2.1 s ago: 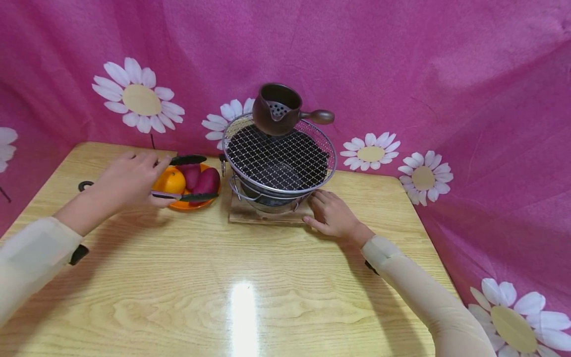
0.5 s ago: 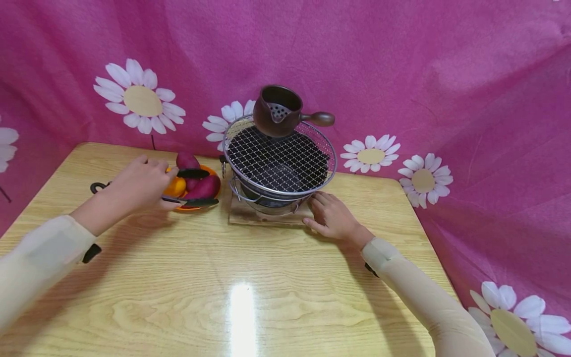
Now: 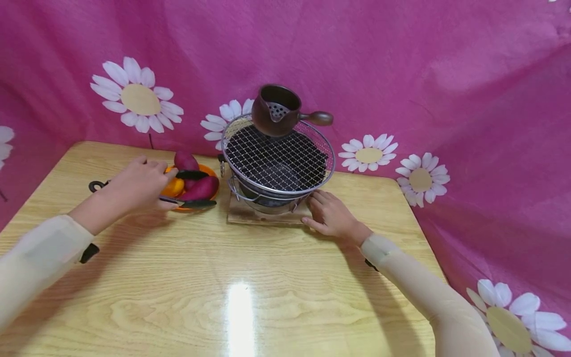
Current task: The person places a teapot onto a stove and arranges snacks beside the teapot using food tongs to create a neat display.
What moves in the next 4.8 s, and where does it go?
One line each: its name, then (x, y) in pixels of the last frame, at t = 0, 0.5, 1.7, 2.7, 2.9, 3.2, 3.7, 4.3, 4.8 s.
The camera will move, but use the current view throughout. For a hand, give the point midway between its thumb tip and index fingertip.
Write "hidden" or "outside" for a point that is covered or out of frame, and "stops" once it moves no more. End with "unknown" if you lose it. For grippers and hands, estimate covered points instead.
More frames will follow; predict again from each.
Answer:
black-tipped metal tongs: (163, 187) (164, 187) (164, 188) (157, 187) (154, 187) (153, 187) (152, 186) stops

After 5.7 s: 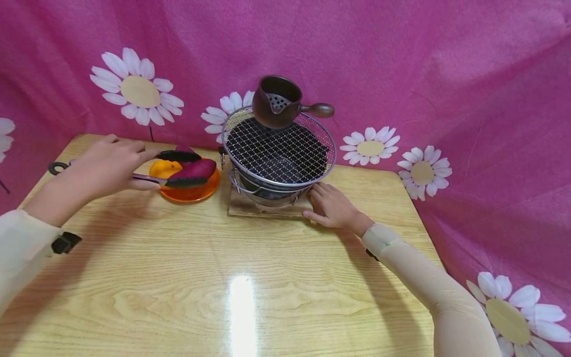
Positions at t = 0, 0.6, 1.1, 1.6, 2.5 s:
black-tipped metal tongs: (143, 168) (138, 159) (128, 143) (121, 120) (157, 94)
purple sweet potato: (194, 173) (190, 162) (185, 145) (184, 122) (226, 97)
left hand: (171, 172) (163, 162) (154, 146) (143, 126) (183, 100)

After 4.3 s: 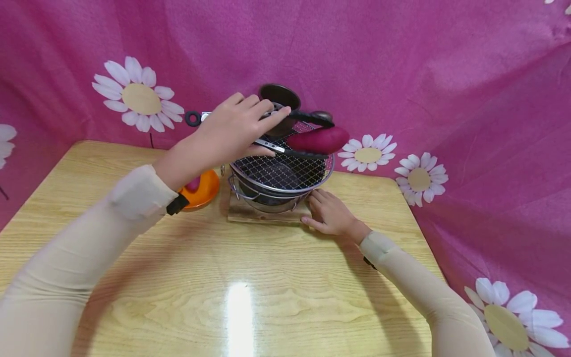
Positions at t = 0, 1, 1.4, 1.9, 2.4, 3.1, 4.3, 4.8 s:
black-tipped metal tongs: (266, 129) (274, 128) (271, 123) (273, 116) (274, 122) (273, 127) stops
left hand: (286, 135) (293, 136) (291, 131) (294, 124) (294, 130) (292, 134) stops

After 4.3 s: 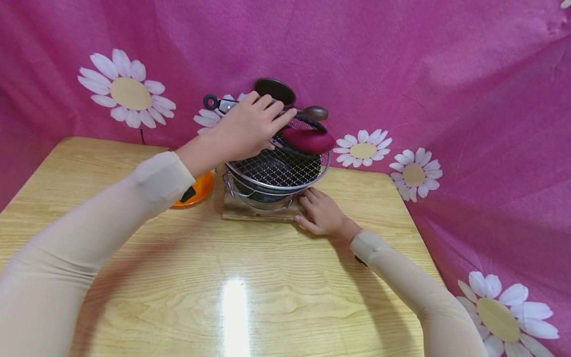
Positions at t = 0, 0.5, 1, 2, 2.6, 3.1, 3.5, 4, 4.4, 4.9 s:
black-tipped metal tongs: (269, 125) (269, 125) (266, 124) (257, 124) (223, 118) (181, 113) (161, 119) (150, 124) (138, 125) (134, 143)
left hand: (288, 132) (287, 133) (286, 132) (277, 132) (244, 122) (203, 117) (187, 123) (175, 129) (165, 129) (164, 146)

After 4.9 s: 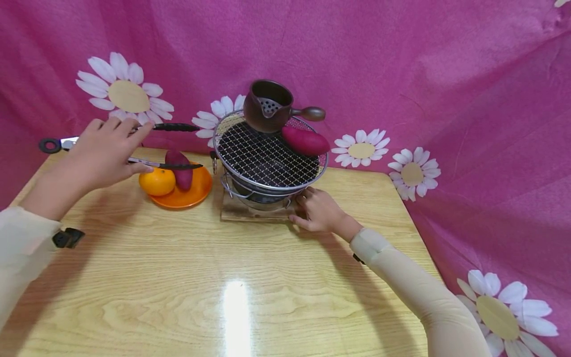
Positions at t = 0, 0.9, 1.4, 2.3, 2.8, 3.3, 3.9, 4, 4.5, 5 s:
black-tipped metal tongs: (132, 145) (136, 157) (140, 161) (144, 160) (150, 161) (150, 158) (148, 156) (149, 157) (154, 158) (157, 157)
left hand: (162, 148) (169, 164) (170, 168) (172, 166) (179, 165) (179, 163) (176, 162) (177, 163) (179, 162) (182, 162)

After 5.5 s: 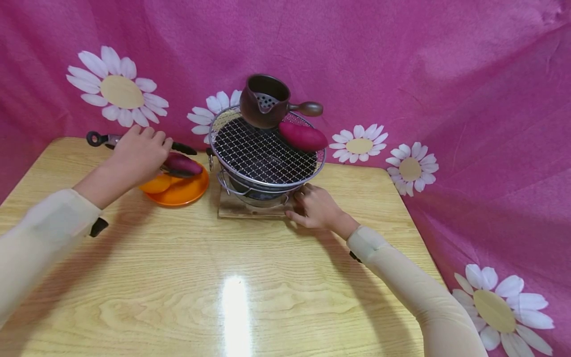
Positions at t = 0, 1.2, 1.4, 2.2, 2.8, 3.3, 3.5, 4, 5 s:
black-tipped metal tongs: (149, 153) (155, 155) (152, 154) (141, 150) (132, 147) (122, 143) (119, 141) (110, 133) (94, 107)
purple sweet potato: (182, 165) (188, 162) (187, 161) (183, 154) (178, 150) (170, 146) (169, 145) (164, 138) (161, 111)
left hand: (172, 156) (180, 158) (179, 158) (173, 153) (165, 149) (158, 146) (155, 144) (147, 134) (134, 111)

